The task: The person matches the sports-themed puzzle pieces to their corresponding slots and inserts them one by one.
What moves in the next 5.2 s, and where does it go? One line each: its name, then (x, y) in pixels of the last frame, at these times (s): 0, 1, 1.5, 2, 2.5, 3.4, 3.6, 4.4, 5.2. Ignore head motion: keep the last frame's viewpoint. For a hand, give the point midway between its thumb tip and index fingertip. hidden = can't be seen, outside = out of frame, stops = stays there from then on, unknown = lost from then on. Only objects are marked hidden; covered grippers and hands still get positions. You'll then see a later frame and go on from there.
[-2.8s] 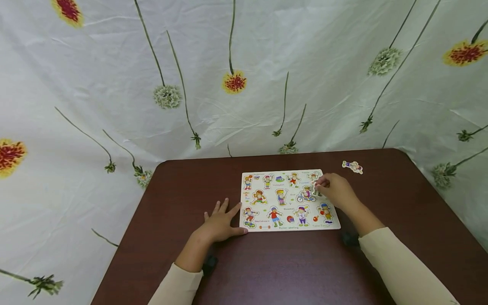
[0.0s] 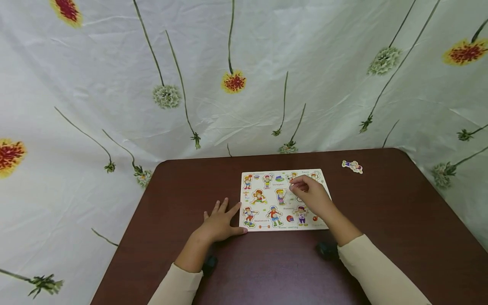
puzzle piece of child in purple and white outfit: (352, 167) (351, 165) (350, 164) (349, 165) (346, 172) (323, 183) (313, 192) (301, 216) hidden
right hand: (280, 185) (329, 162) (341, 163) (343, 164) (337, 170) (315, 181) (306, 189) (289, 213) unknown

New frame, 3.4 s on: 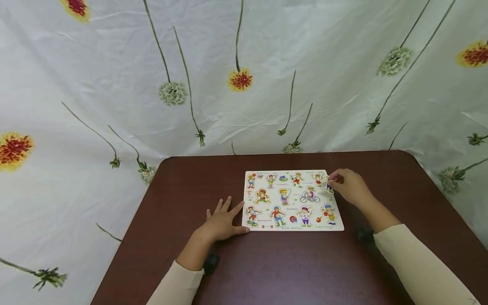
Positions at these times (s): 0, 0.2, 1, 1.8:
puzzle piece of child in purple and white outfit: (329, 185) (318, 194) (305, 217) hidden
right hand: (319, 182) (311, 189) (293, 214) unknown

